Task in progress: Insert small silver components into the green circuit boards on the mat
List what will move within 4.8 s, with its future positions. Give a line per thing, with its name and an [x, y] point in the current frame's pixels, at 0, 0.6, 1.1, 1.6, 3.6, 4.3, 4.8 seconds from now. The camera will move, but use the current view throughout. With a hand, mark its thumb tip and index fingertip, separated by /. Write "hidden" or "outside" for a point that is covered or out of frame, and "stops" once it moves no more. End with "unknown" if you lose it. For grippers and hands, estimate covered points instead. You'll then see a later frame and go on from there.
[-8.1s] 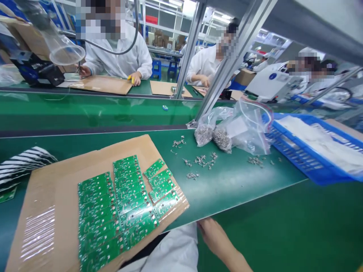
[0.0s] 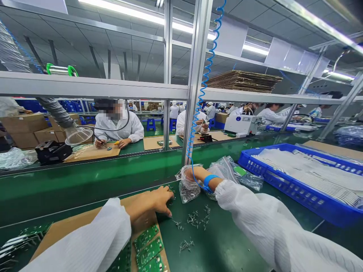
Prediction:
large zip bag of silver components: [224, 174] [224, 174] [224, 174] [224, 174] hidden [220, 182] [223, 180]
left hand: [174, 206]/[174, 198] [173, 217]/[173, 212] [174, 201]/[172, 198] [179, 191]/[176, 190] unknown
right hand: [177, 175]/[179, 173] [183, 163]/[184, 162] [196, 160]/[195, 158] [201, 156]/[200, 150] unknown

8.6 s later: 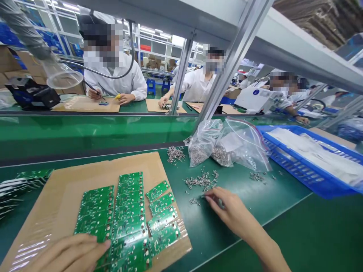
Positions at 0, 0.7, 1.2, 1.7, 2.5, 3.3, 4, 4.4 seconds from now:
long green circuit board panel: [94, 223] [95, 236] [89, 234] [69, 237] [59, 246] [74, 227] stops
right hand: [207, 196]/[205, 199] [159, 254]/[163, 206] [147, 248]/[154, 200] [175, 168]/[173, 165] [167, 163]/[166, 163] [177, 161]/[173, 161] [168, 161]/[167, 165] [160, 163]/[160, 162]

